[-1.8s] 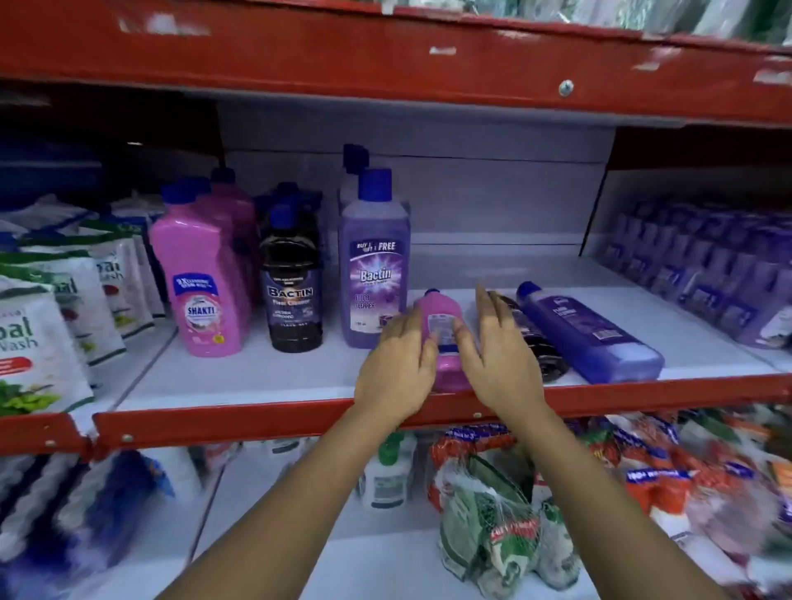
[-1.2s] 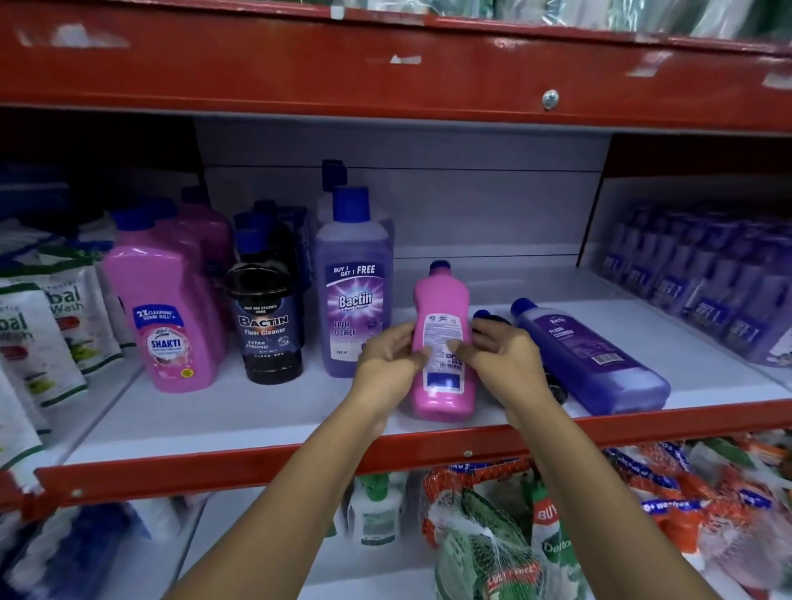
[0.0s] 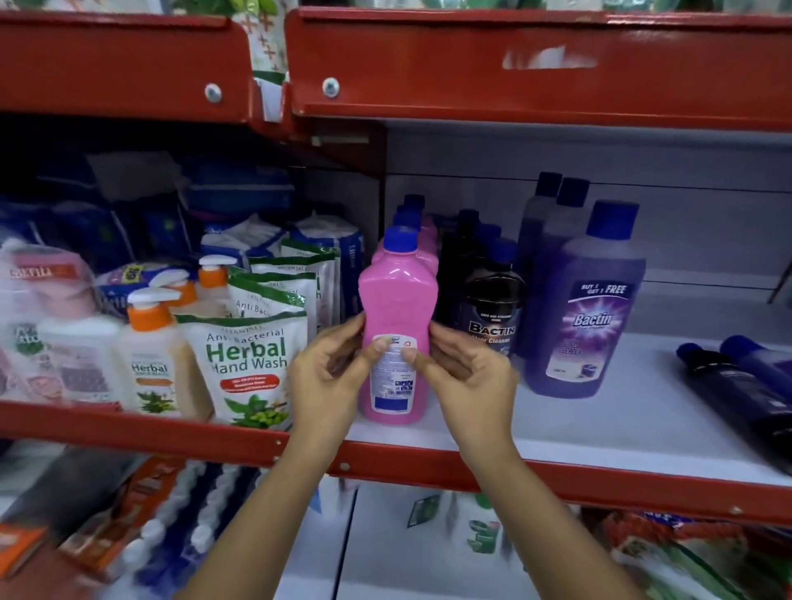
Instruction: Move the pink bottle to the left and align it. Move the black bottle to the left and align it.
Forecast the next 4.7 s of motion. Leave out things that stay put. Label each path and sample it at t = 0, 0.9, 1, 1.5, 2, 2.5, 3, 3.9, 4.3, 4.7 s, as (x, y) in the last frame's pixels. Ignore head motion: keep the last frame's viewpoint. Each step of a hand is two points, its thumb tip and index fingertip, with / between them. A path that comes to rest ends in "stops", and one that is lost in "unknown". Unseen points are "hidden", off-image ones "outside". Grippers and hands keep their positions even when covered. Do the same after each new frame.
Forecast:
black Bactin cleaner bottle: (746, 403) (746, 403) (746, 403) (746, 403) (746, 403) (741, 406) (725, 346) (508, 354) (512, 359) (504, 353)
left hand: (385, 343)/(371, 309) (391, 358)/(385, 331) (393, 363)/(378, 332) (465, 413)/(409, 349) (747, 417)/(688, 367) (763, 416)/(743, 405) (735, 387)/(721, 331) (475, 353)/(477, 357) (501, 360)/(485, 333) (512, 381)/(473, 341)
right hand: (406, 358)/(424, 322) (405, 386)/(422, 342) (407, 383)/(418, 339) (491, 416)/(505, 347) (753, 411)/(771, 376) (790, 403)/(781, 390) (753, 391)/(762, 353) (511, 397)/(548, 354) (490, 420)/(510, 351) (512, 398)/(516, 354)

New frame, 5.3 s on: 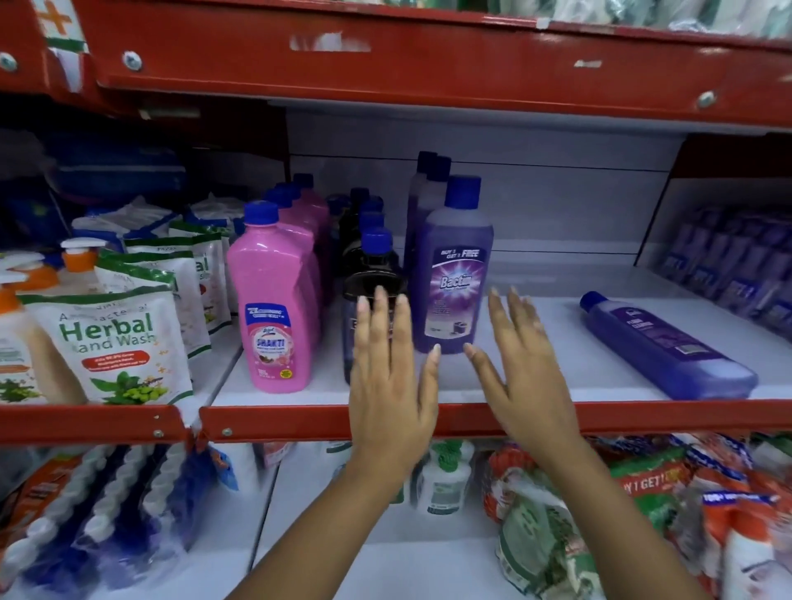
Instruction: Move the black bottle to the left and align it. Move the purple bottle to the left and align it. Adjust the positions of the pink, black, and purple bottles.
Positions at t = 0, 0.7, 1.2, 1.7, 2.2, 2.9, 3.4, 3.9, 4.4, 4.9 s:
purple Bactin cleaner bottle: (668, 346) (662, 348) (661, 309) (511, 295) (493, 300) (481, 300) (477, 294) stops
left hand: (434, 350)/(396, 295) (685, 349)/(652, 336) (680, 334)/(643, 294) (496, 330)/(471, 282) (461, 310)/(463, 291) (482, 317)/(459, 291) (471, 358)/(434, 310) (247, 317)/(226, 314) (252, 322)/(246, 311) (251, 338)/(243, 322)
right hand: (468, 344)/(496, 288) (669, 332)/(678, 329) (677, 329)/(696, 289) (523, 328)/(541, 287) (479, 358)/(516, 297) (487, 368)/(495, 317) (488, 351)/(504, 308) (300, 346)/(313, 312) (276, 333)/(296, 302) (275, 349)/(303, 309)

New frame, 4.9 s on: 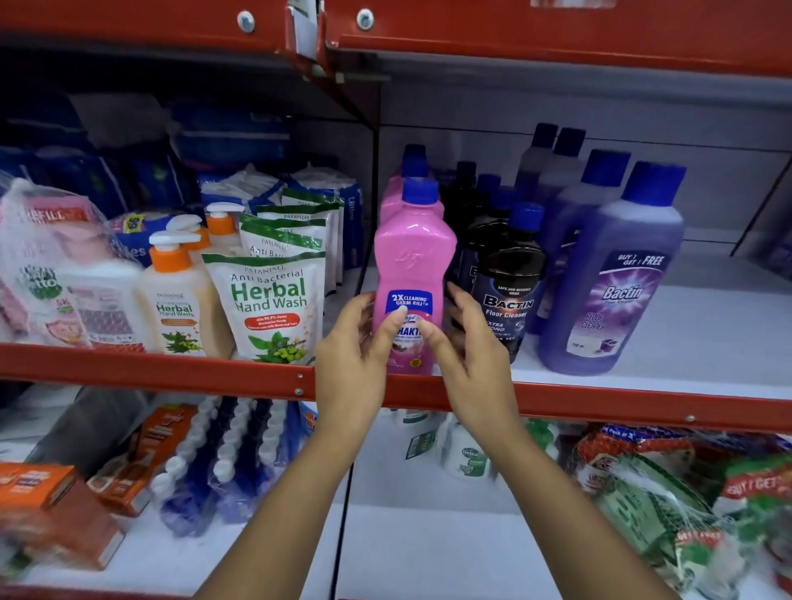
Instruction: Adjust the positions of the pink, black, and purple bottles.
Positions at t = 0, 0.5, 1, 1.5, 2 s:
black Bactin cleaner bottle: (509, 286) (508, 289) (510, 297) stops
left hand: (405, 308)/(385, 292) (499, 336)/(476, 286) (490, 366)/(486, 308) (518, 379)/(501, 326) (599, 365)/(564, 288)
right hand: (425, 320)/(444, 283) (518, 307)/(522, 288) (520, 314)/(522, 317) (585, 328)/(587, 305) (631, 307)/(623, 292)

